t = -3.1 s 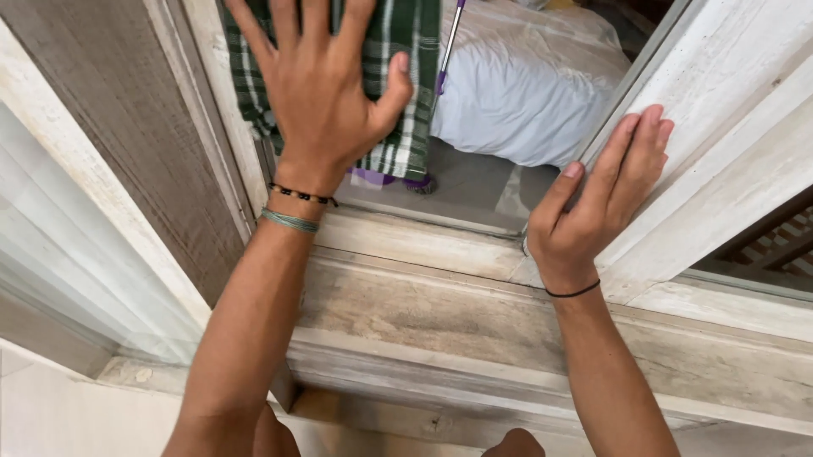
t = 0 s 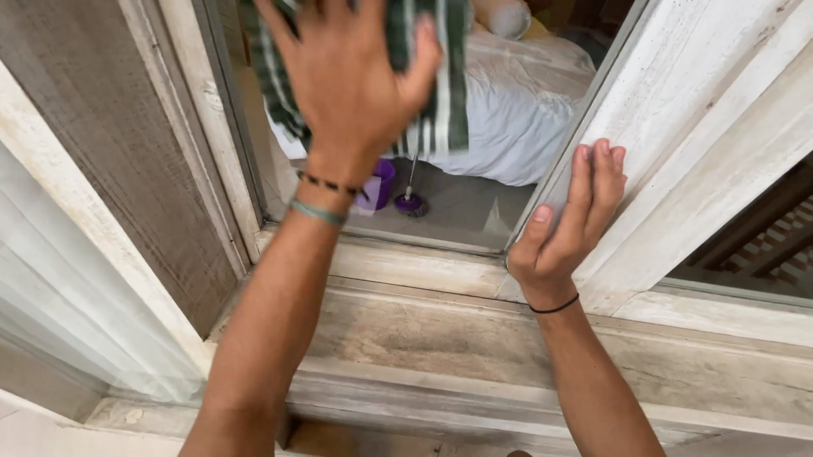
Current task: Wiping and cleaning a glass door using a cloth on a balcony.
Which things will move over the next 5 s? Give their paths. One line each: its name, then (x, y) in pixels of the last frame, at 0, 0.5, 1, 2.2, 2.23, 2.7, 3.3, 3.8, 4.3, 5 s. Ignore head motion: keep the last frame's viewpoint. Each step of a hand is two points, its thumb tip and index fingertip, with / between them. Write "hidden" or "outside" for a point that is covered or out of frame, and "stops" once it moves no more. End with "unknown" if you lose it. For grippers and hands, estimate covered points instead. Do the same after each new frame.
green plaid cloth: (362, 63) (543, 84) hidden (503, 161) (503, 152) (421, 120) (354, 135) (399, 139) (443, 167) (444, 178)
left hand: (457, 54)/outside (581, 117)/(616, 56) unknown

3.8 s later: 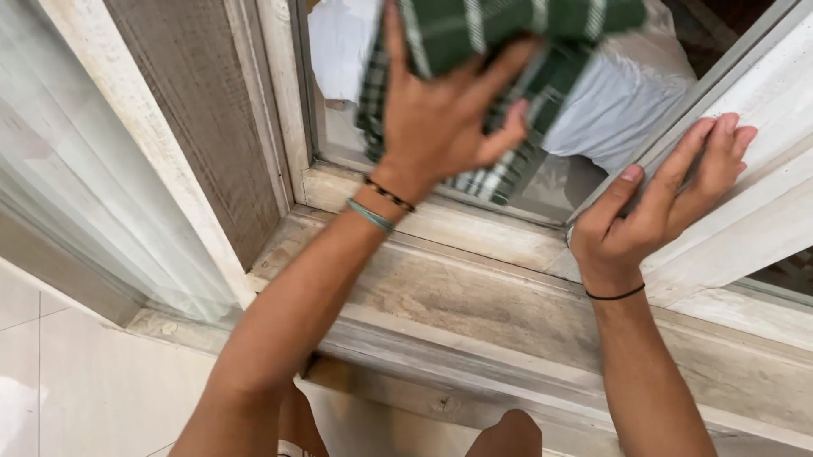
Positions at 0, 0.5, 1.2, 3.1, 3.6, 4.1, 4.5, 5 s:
green plaid cloth: (483, 70) (523, 111) (521, 124) hidden (669, 35) (519, 35) (408, 35) (509, 93)
left hand: (531, 102)/(538, 33) (552, 167)/(565, 109) (559, 170)/(574, 117) unknown
right hand: (647, 173)/(706, 126) (640, 172)/(700, 128) (629, 182)/(694, 128) (638, 189)/(705, 130) (642, 198)/(698, 140) (653, 213)/(698, 149) (655, 208)/(716, 140) (651, 206)/(711, 141)

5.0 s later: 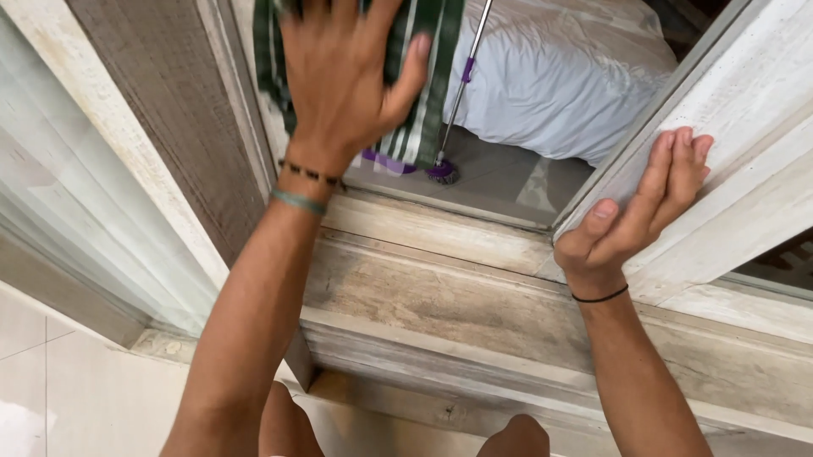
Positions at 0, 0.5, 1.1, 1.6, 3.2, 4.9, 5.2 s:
green plaid cloth: (477, 104) (558, 142) (462, 51) (378, 36) (620, 43) hidden (383, 84)
right hand: (614, 205)/(667, 141) (629, 222)/(680, 153) (617, 209)/(678, 147) (631, 217)/(666, 156) (605, 191)/(632, 162) unknown

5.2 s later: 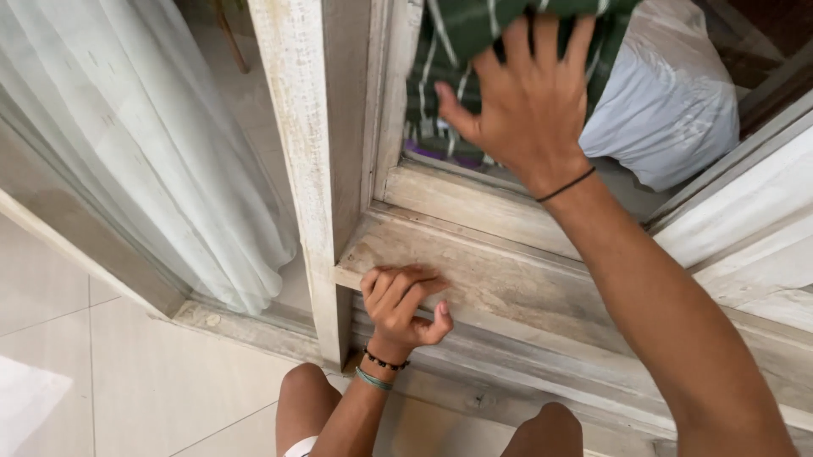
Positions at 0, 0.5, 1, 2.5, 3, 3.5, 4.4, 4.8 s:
green plaid cloth: (511, 57) (511, 81) (547, 85) (516, 105) (485, 98) (536, 111) outside (675, 57)
left hand: (442, 292)/(441, 288) (492, 164)/(497, 145) (447, 104)/(432, 35) (418, 118)/(406, 52) (405, 122)/(395, 60) (423, 113)/(427, 69) (432, 100)/(435, 71) (439, 93)/(440, 63)
right hand: (434, 80)/(471, 29) (476, 108)/(486, 100) (463, 116)/(507, 101) (455, 160)/(455, 88) (422, 129)/(430, 60) (477, 138)/(490, 82) outside (570, 100)/(609, 25)

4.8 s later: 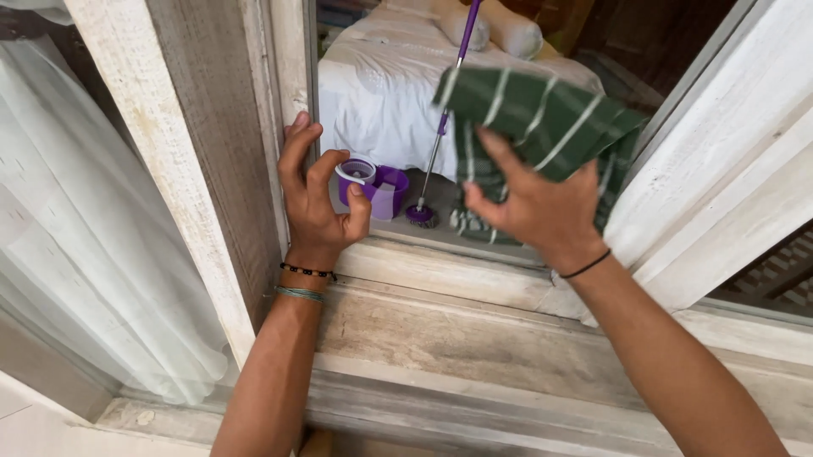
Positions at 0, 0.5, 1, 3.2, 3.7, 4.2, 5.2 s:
green plaid cloth: (540, 140) outside hidden hidden hidden hidden hidden
left hand: (348, 180)/(347, 155) outside unknown
right hand: (466, 177)/(484, 118) outside unknown

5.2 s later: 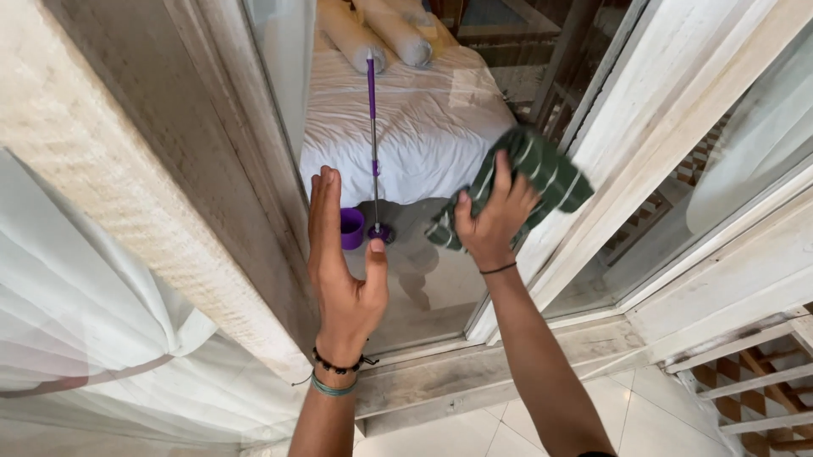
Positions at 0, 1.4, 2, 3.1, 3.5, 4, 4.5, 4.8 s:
green plaid cloth: (514, 188) (471, 77) (456, 87) (532, 123) (468, 162) (428, 16) outside outside
left hand: (372, 238)/(334, 181) (361, 282)/(368, 250) (368, 284)/(372, 252) (444, 260)/(434, 231) (424, 243)/(409, 201) (378, 99)/(381, 35) outside outside
right hand: (464, 192)/(502, 154) (385, 91)/(434, 11) (372, 119)/(418, 44) (468, 149)/(501, 97) (432, 191)/(423, 152) (374, 67)/outside outside outside

